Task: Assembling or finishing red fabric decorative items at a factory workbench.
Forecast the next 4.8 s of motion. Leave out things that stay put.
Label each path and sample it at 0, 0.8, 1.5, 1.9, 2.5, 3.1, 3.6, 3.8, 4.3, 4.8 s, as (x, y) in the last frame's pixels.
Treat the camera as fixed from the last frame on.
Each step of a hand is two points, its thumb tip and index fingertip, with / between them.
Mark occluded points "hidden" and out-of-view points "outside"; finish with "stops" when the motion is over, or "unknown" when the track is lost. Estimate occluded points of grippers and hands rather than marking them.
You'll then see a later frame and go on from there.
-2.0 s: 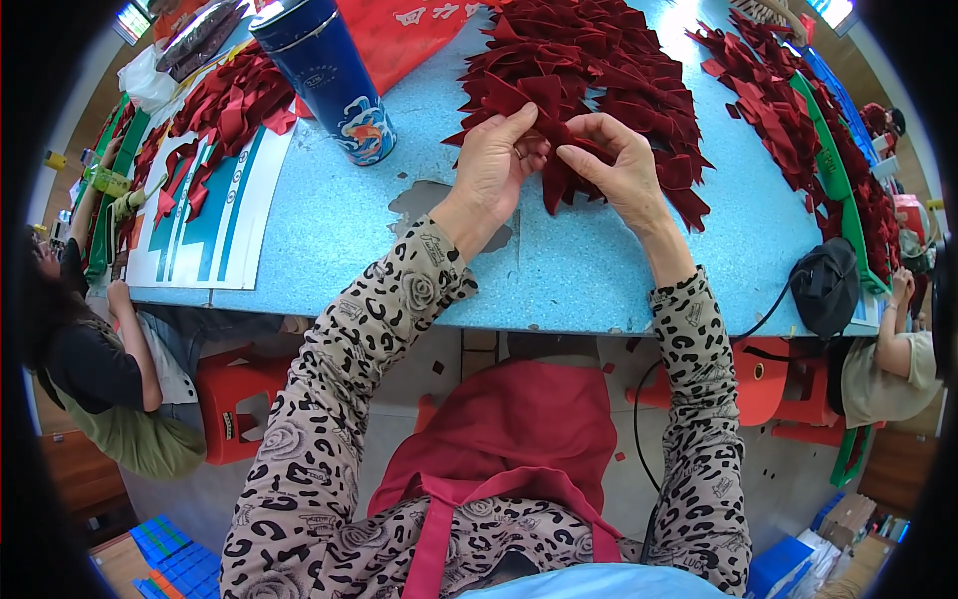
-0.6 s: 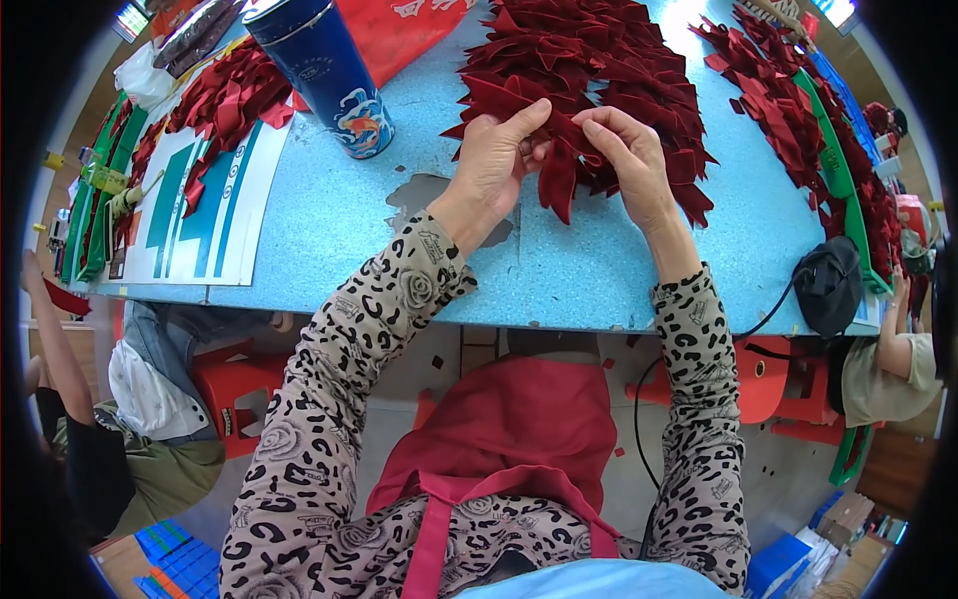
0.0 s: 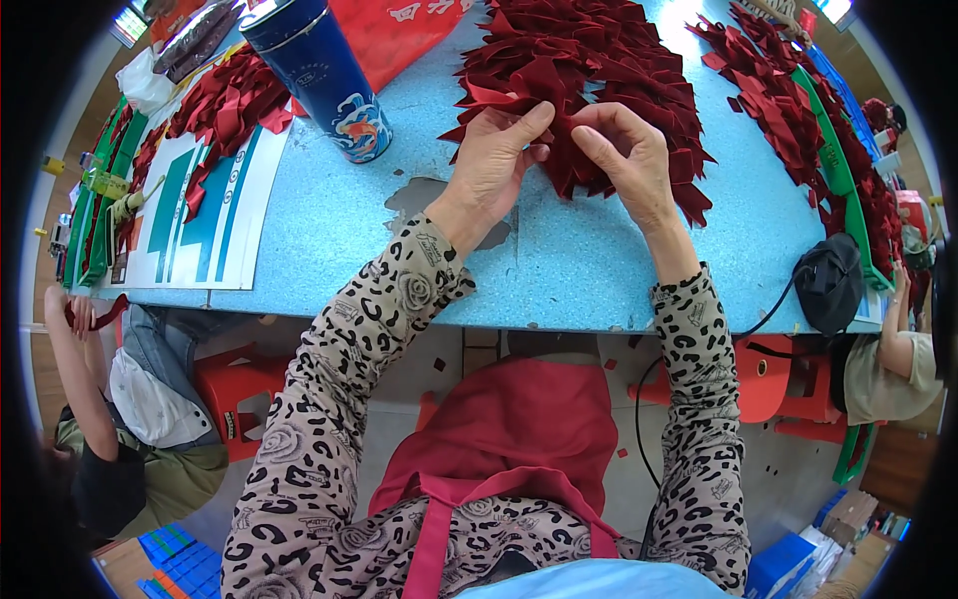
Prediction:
dark red velvet ribbon: (558, 126) (562, 126) (575, 124) (593, 126) (602, 127) (603, 135) (608, 127) (608, 128) (602, 131) (596, 129)
left hand: (544, 100)/(546, 101) (559, 122)/(558, 113) (584, 158)/(577, 131) (578, 142)/(576, 129) (587, 134)/(589, 142) (606, 150)/(602, 152) (601, 138)/(598, 133) (599, 143)/(597, 139) (597, 150)/(594, 136) (593, 150)/(588, 132)
right hand: (576, 130)/(574, 122) (593, 119)/(591, 109) (585, 127)/(576, 126) (609, 117)/(601, 108) (613, 121)/(598, 123) (602, 119)/(605, 146) (617, 114)/(601, 125) (623, 111)/(600, 115) (627, 105)/(609, 108) (619, 104)/(603, 109)

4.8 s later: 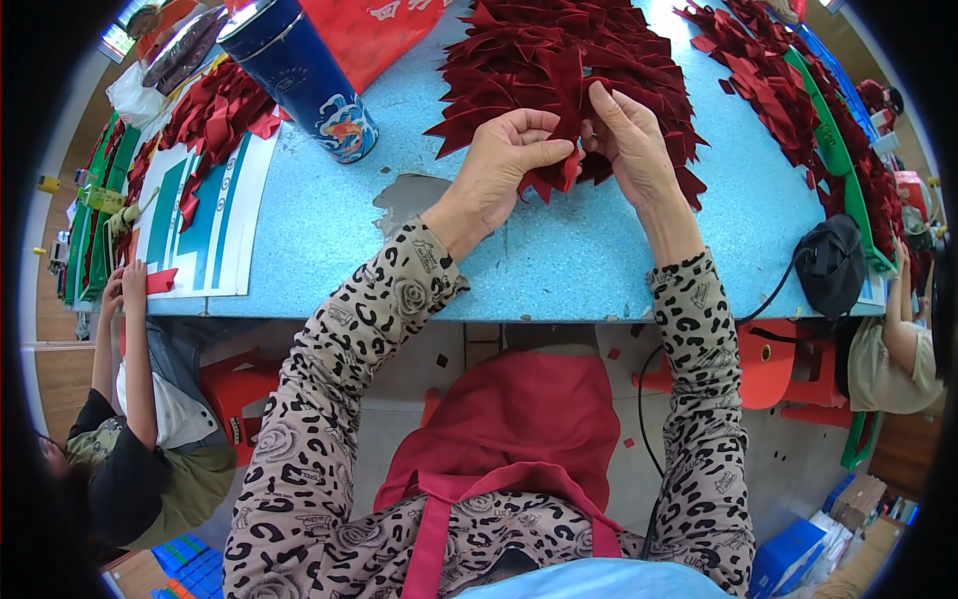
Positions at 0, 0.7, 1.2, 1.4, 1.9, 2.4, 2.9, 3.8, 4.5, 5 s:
dark red velvet ribbon: (570, 120) (550, 127) (527, 113) (513, 109) (550, 114) (582, 488) (483, 550) (576, 493) (576, 496) (567, 492)
left hand: (567, 141)/(563, 123) (544, 107)/(541, 105) (495, 86)/(497, 90) (482, 79)/(487, 89) (523, 74)/(538, 88) (477, 407)/(518, 423) (311, 442)/(331, 461) (546, 494)/(548, 490) (570, 518)/(574, 504) (548, 508)/(549, 503)
right hand: (592, 92)/(577, 99) (555, 124)/(553, 122) (587, 93)/(552, 107) (548, 117)/(531, 117) (552, 154)/(537, 140) (619, 542)/(624, 536) outside/(616, 593) (641, 509)/(644, 520) (632, 492)/(594, 493) (589, 483)/(578, 472)

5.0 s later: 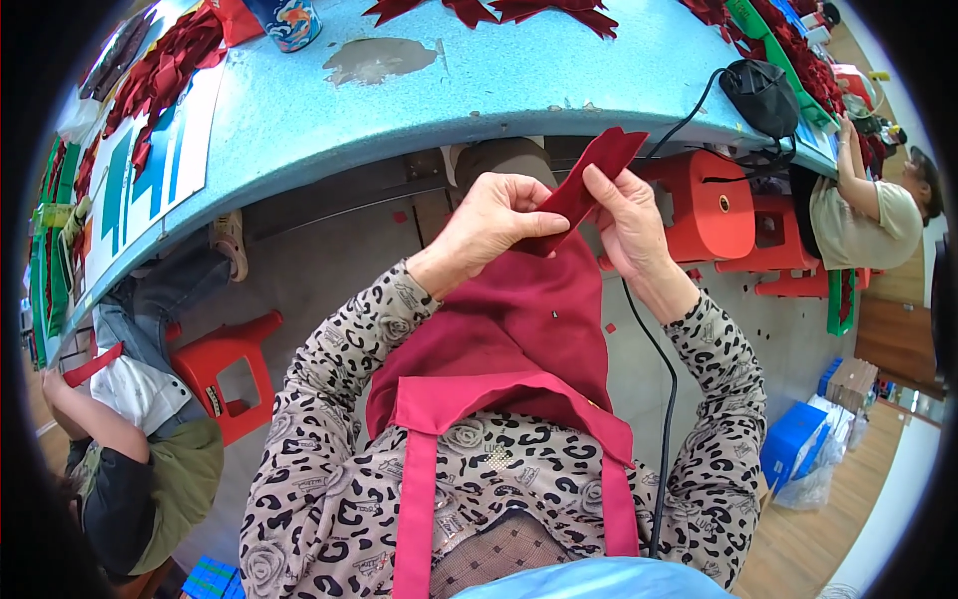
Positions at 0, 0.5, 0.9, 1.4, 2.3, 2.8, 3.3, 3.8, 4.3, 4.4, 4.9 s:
dark red velvet ribbon: (576, 192) (580, 174) (638, 166) (589, 170) (561, 158) (539, 140) (508, 62) (498, 85) (509, 97) stops
left hand: (561, 218)/(560, 216) (492, 221)/(491, 219) (513, 256)/(506, 237) (461, 251)/(452, 245) (377, 232)/(384, 241) (313, 216)/(320, 220) (268, 117)/(279, 109) (311, 147)/(298, 99) (418, 150)/(389, 60) (405, 148)/(378, 54) (394, 108)/(379, 31)
right hand: (598, 171)/(580, 167) (638, 138)/(620, 136) (678, 112)/(648, 88) (660, 115)/(647, 114) (700, 125)/(692, 121) (707, 112)/(702, 108) (709, 62)/(702, 57) (695, 62)/(685, 44) (388, 129)/(407, 51) (417, 110)/(439, 37) (565, 49)/(584, 13)

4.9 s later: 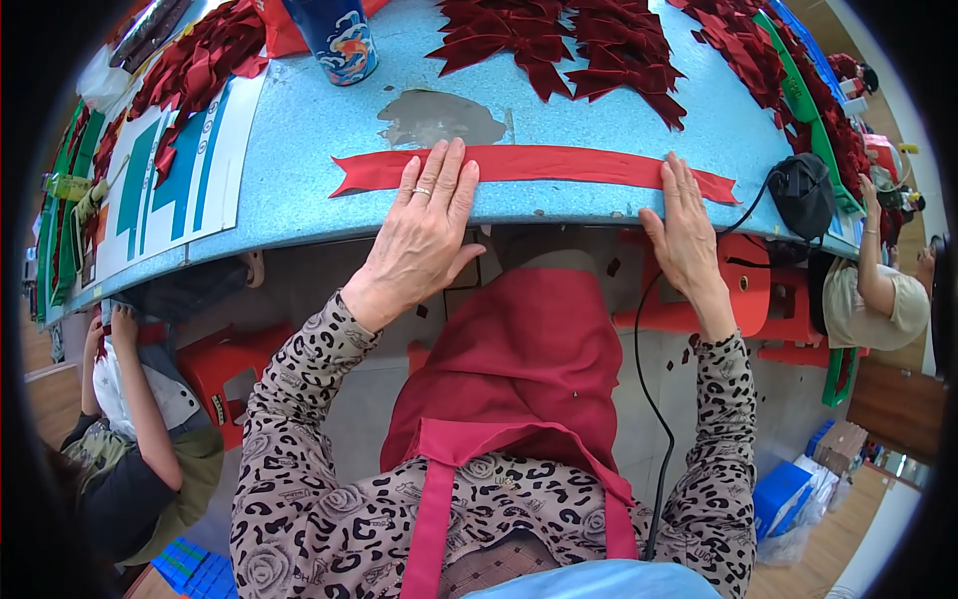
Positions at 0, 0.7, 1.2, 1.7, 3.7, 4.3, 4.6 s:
dark red velvet ribbon: (546, 162) (546, 162) (546, 162) (546, 162) (546, 162) (548, 165) (563, 174)
left hand: (477, 250)/(474, 166) (511, 231)/(528, 156) (546, 217)/(584, 150) (611, 204)/(654, 146) (282, 366)/(241, 346) (313, 358)/(305, 345) (343, 342)/(340, 328)
right hand: (644, 209)/(671, 164) (717, 210)/(747, 182) (654, 220)/(692, 148) (726, 216)/(751, 168) (310, 345)/(286, 297) (332, 299)/(333, 274) (359, 284)/(371, 275)

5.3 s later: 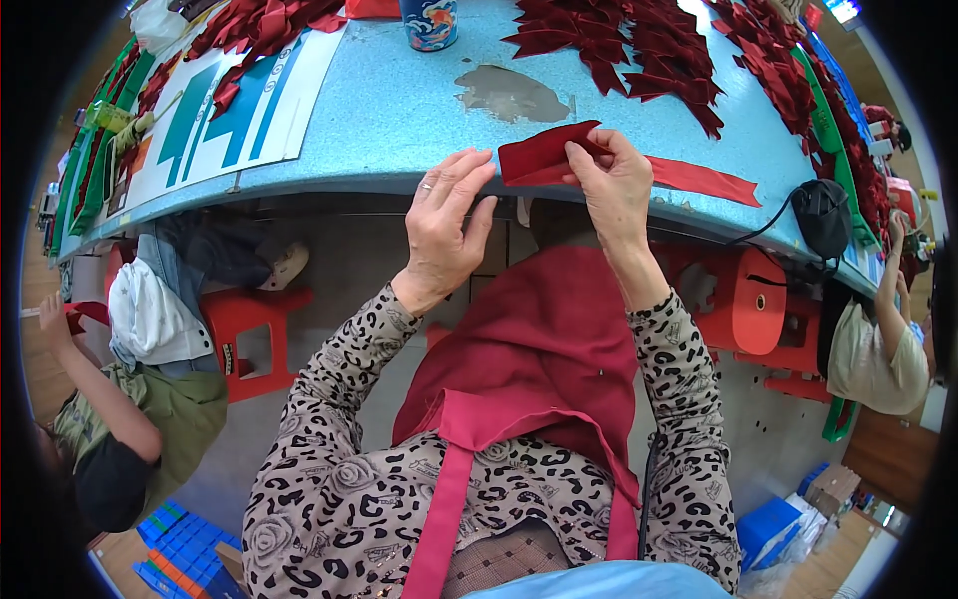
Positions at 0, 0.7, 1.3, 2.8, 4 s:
dark red velvet ribbon: (591, 159) (628, 164) (660, 158) (728, 79) (666, 19)
left hand: (486, 197)/(493, 166) (532, 213)/(546, 158) (535, 208)/(552, 151) (714, 40)/(708, 43) outside
right hand: (569, 145)/(578, 138) (607, 166)/(632, 141) (577, 198)/(588, 141) (762, 93)/(755, 88) outside/(654, 1)

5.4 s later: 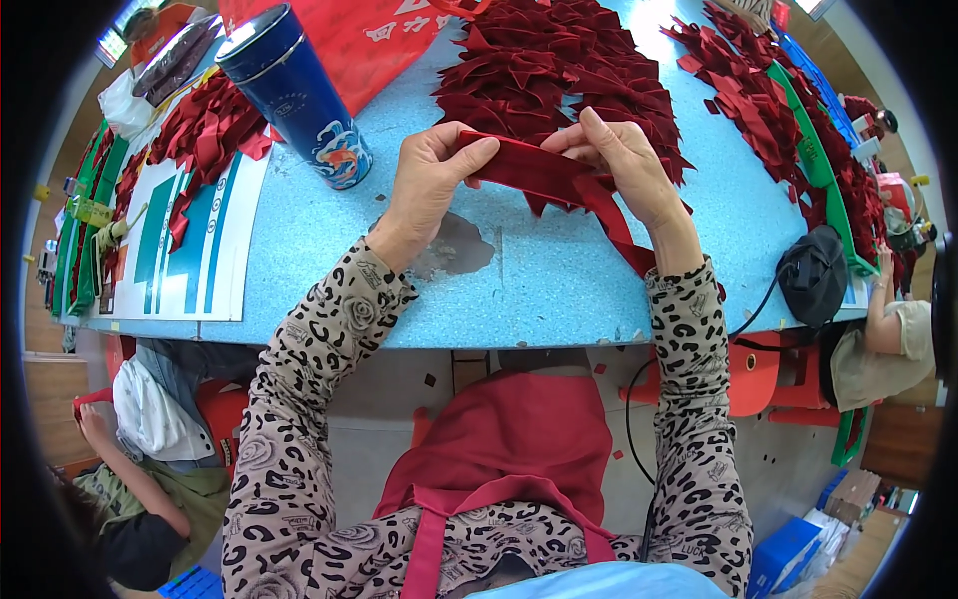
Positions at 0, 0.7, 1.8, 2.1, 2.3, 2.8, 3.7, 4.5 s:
dark red velvet ribbon: (554, 175) (547, 188) (581, 172) (591, 169) (594, 173) (634, 244) (613, 276) (686, 282)
left hand: (495, 140)/(497, 148) (517, 162)/(516, 157) (529, 148)/(528, 151) (537, 147)/(535, 149) (541, 153)/(537, 155) (556, 214)/(550, 215) (561, 246)/(554, 249) (604, 248)/(596, 253)
right hand: (580, 114)/(550, 146) (533, 171)/(533, 167) (592, 174)/(580, 164) (603, 164)/(592, 161) (607, 166)/(595, 166) (686, 254)/(680, 251) (596, 329)/(629, 271) (729, 321)/(756, 294)

